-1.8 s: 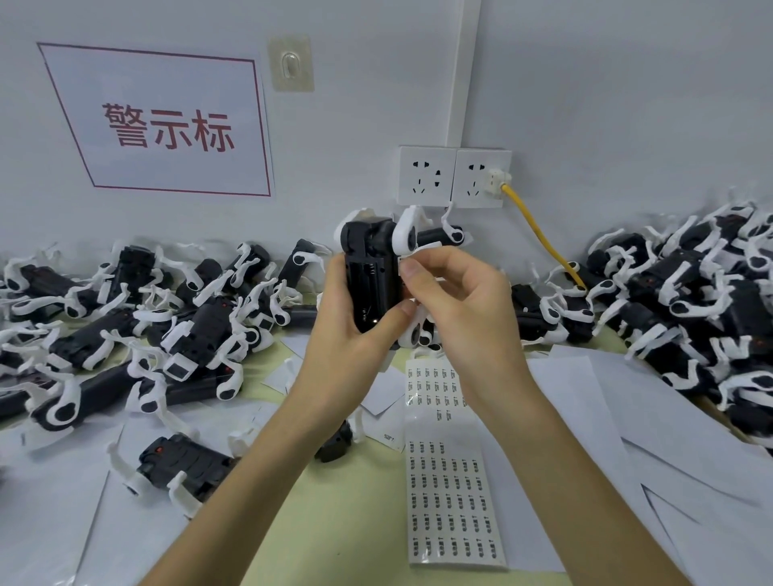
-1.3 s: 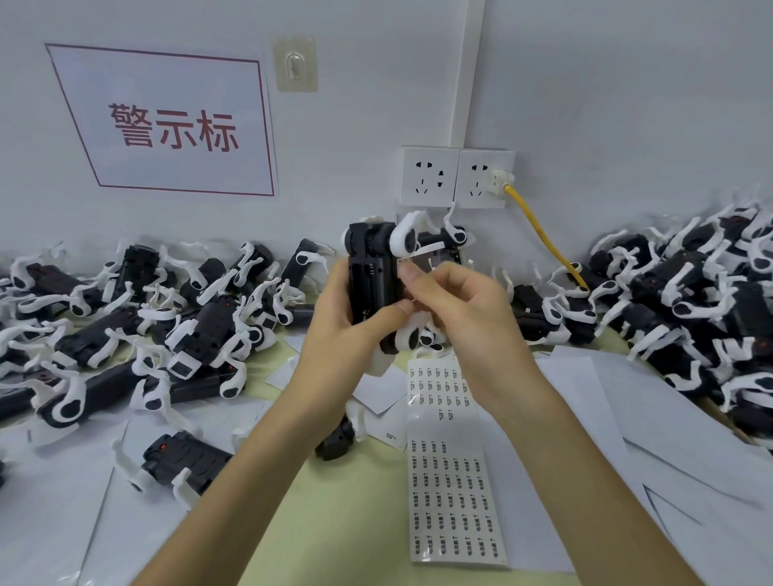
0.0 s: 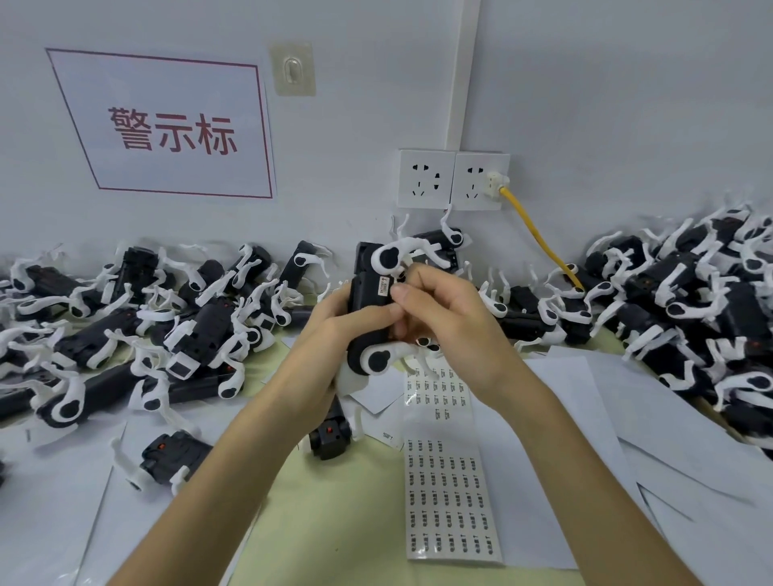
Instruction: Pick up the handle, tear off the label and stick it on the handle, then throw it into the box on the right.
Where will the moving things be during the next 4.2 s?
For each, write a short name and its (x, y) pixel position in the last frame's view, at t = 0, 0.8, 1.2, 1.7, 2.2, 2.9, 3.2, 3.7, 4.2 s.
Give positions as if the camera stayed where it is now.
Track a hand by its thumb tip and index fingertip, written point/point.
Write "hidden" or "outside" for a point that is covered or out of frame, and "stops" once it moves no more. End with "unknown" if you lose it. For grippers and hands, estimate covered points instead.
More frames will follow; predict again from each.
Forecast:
black handle with white legs: (373, 304) (362, 361) (422, 372) outside hidden hidden hidden hidden hidden
black handle with white legs: (329, 430) (329, 430) (329, 430) (341, 409) (347, 414) (343, 386) (351, 366) (397, 311) (386, 299)
left hand: (404, 311)/(398, 320) (388, 327)/(404, 357) (346, 308)/(353, 317) (342, 441)/(363, 401) (350, 374)/(356, 376) (339, 297)/(354, 301) (319, 268)/(325, 266) (377, 324)/(384, 272) (375, 280)/(366, 285)
right hand: (394, 290)/(409, 317) (413, 303)/(396, 244) (448, 334)/(441, 329) (586, 229)/(556, 216) (563, 238)/(546, 234) (372, 404)/(351, 363) (368, 380)/(349, 344) (415, 278)/(389, 293) (411, 291)/(387, 280)

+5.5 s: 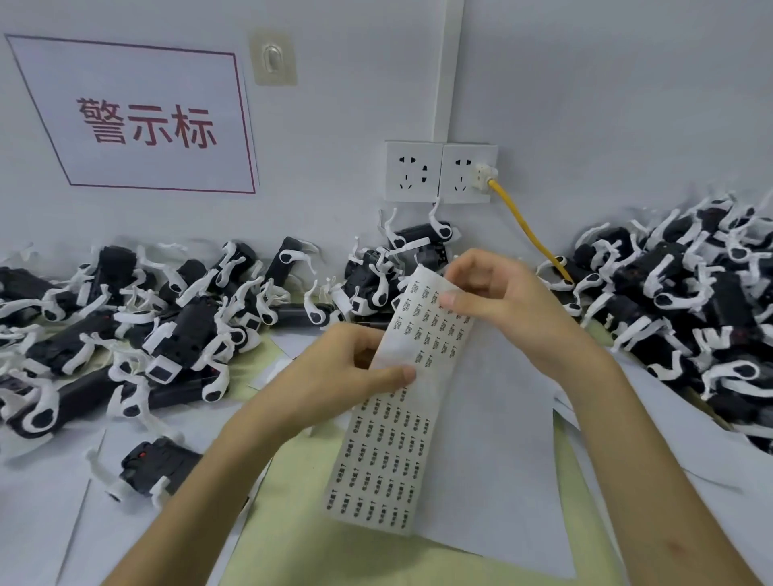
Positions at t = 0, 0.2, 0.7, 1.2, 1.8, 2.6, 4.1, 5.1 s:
black handle with white legs: hidden hidden hidden hidden hidden (307, 367) (307, 367) (340, 323)
white label sheet: (401, 399) (383, 374) (371, 365) (372, 361) (392, 355) (447, 384) (437, 436) (437, 436)
small white label: hidden hidden hidden hidden (400, 295) (432, 324) (421, 311) (410, 282)
left hand: (414, 371)/(421, 370) (394, 343)/(400, 347) (384, 323)/(393, 326) (375, 329)/(395, 318) (388, 326)/(403, 317) (427, 361)/(443, 335) (410, 329)/(424, 307) (359, 322)/(339, 319)
right hand: (439, 299)/(448, 290) (430, 299)/(431, 263) (399, 313)/(396, 289) (396, 309)/(394, 299) (405, 302)/(405, 298) (445, 325)/(427, 327) (422, 304)/(426, 301) (414, 287)/(415, 286)

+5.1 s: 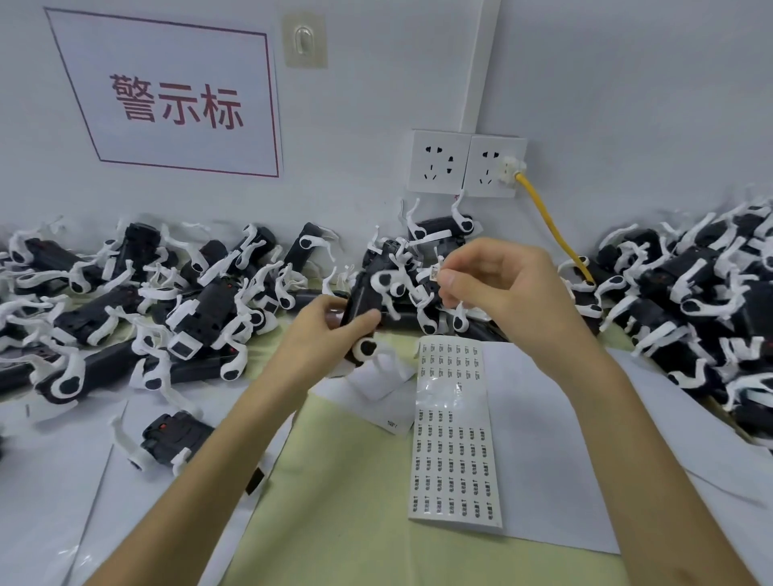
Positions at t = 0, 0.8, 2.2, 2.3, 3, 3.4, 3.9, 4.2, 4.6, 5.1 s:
black handle with white legs: (364, 309) (389, 296) (381, 294) (382, 294) (384, 290) (397, 302) (401, 299) (405, 303) (401, 303) (403, 311)
small white label: (435, 272) (407, 280) (406, 279) (405, 279) hidden hidden (420, 278) hidden hidden hidden
left hand: (379, 310)/(358, 306) (417, 303)/(409, 287) (419, 301)/(392, 278) (419, 300)/(393, 276) (419, 300)/(406, 287) (425, 314)/(427, 293) (421, 309)/(430, 302) (429, 315)/(438, 300) (424, 314)/(431, 305) (419, 327)/(411, 328)
right hand: (439, 277)/(440, 277) (410, 278)/(410, 286) (409, 272)/(408, 279) (407, 272)/(406, 280) (406, 271)/(416, 296) (403, 271)/(420, 303) (421, 270)/(427, 300) (413, 276)/(433, 307) (418, 278)/(425, 304) (445, 275)/(433, 261)

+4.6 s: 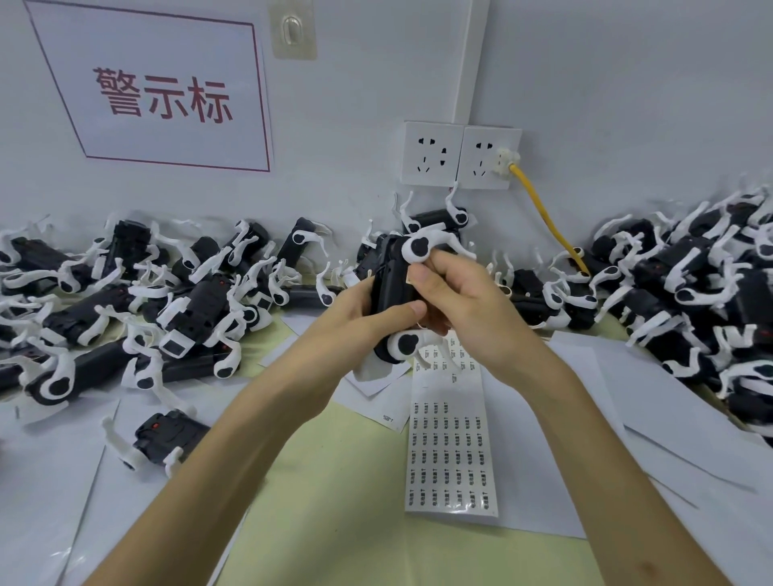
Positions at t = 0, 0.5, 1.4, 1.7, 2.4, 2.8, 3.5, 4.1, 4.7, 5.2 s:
black handle with white legs: (393, 296) (388, 305) (681, 122) hidden hidden hidden hidden hidden hidden hidden
black handle with white legs: (201, 313) (201, 313) (201, 313) (195, 307) (181, 291) (173, 282) (326, 265) (390, 280) (373, 287) (344, 261)
left hand: (419, 308)/(426, 299) (414, 321)/(406, 322) (330, 275)/(347, 288) (303, 274)/(301, 266) (209, 298)/(211, 306) (183, 225)/(192, 265) (287, 270)/(299, 259) (306, 227)/(345, 252) (334, 251)/(357, 257) (317, 235)/(327, 262)
right hand: (412, 272)/(420, 298) (439, 268)/(427, 254) (649, 220)/(592, 211) (589, 241)/(561, 232) (540, 255)/(520, 255) (531, 257)/(511, 258) (363, 317)/(386, 214) (404, 301)/(384, 251) (387, 303)/(349, 253) (429, 272)/(413, 259)

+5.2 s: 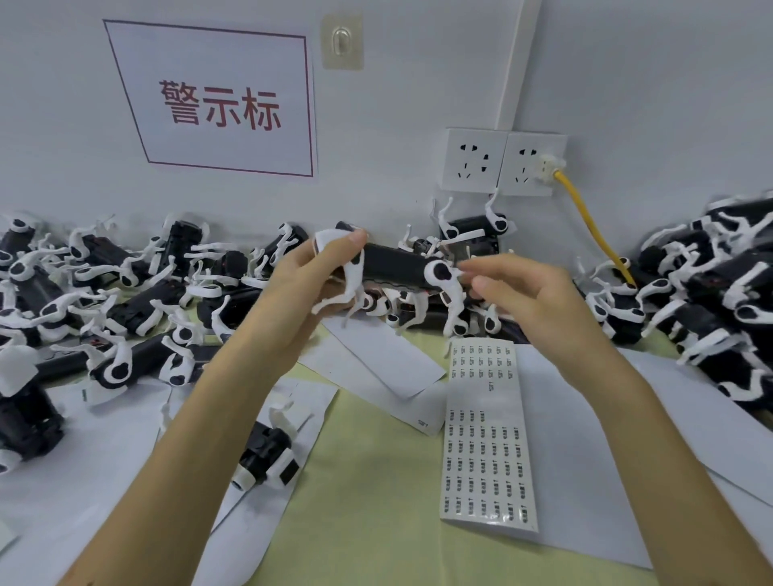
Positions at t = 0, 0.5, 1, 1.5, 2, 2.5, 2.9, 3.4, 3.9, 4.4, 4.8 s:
black handle with white legs: (389, 266) (387, 329) (383, 342) hidden hidden hidden hidden hidden hidden hidden (381, 340)
white label sheet: (487, 426) (488, 427) (494, 446) (470, 389) (431, 332) (428, 319) (425, 311) (438, 314) (437, 316) (441, 321) (523, 485)
small white label: hidden hidden hidden hidden (454, 286) (459, 270) (462, 261) (461, 260) (455, 262) (490, 261) (521, 259)
left hand: (365, 240)/(371, 266) (402, 349)/(357, 325) (396, 375)/(379, 310) (459, 349)/(466, 344) (426, 294)/(444, 284) (438, 279)/(452, 265) (433, 268)/(451, 255) (429, 262)/(448, 255) (425, 263)/(446, 256) (426, 271)/(442, 258) (498, 377)/(475, 333)
right hand: (471, 279)/(456, 265) (488, 341)/(491, 327) (486, 328)/(471, 309) (513, 267)/(521, 253) (463, 289)/(468, 267) (458, 278)/(459, 262) (465, 269)/(466, 256) (478, 259)/(476, 247) (474, 257)/(466, 257) (496, 288)/(473, 279) (539, 249)/(518, 245)

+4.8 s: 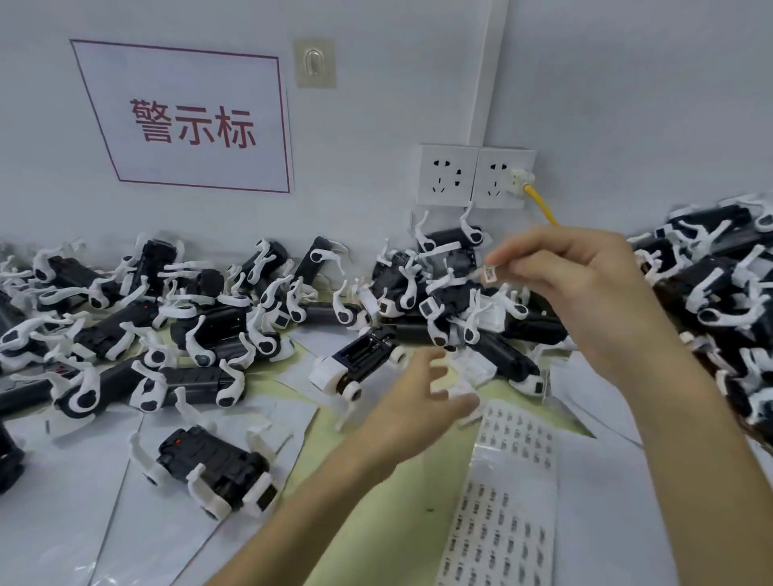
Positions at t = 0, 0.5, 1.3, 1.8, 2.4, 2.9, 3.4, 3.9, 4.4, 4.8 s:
black handle with white legs: (360, 356) hidden hidden (377, 356) (397, 303) (424, 288) (415, 297) (414, 299) (412, 297) (408, 294)
small white label: (490, 274) (456, 293) (442, 292) (450, 275) (441, 285) (451, 275) (438, 284) (436, 285) (435, 283) hidden
left hand: (476, 389)/(453, 346) (435, 302)/(450, 294) (424, 309)/(437, 290) (391, 325)/(374, 299) (411, 317)/(419, 325) (444, 303)/(436, 285) (438, 319)/(425, 294) (438, 320)/(421, 293) (441, 316)/(420, 287) (434, 316)/(422, 281)
right hand: (508, 264)/(486, 261) (462, 285)/(445, 258) (442, 279)/(446, 280) (452, 266)/(453, 272) (448, 280)/(438, 274) (456, 270)/(453, 275) (440, 281)/(437, 285) (439, 281)/(434, 285) (438, 276)/(436, 281) (437, 277)/(447, 299)

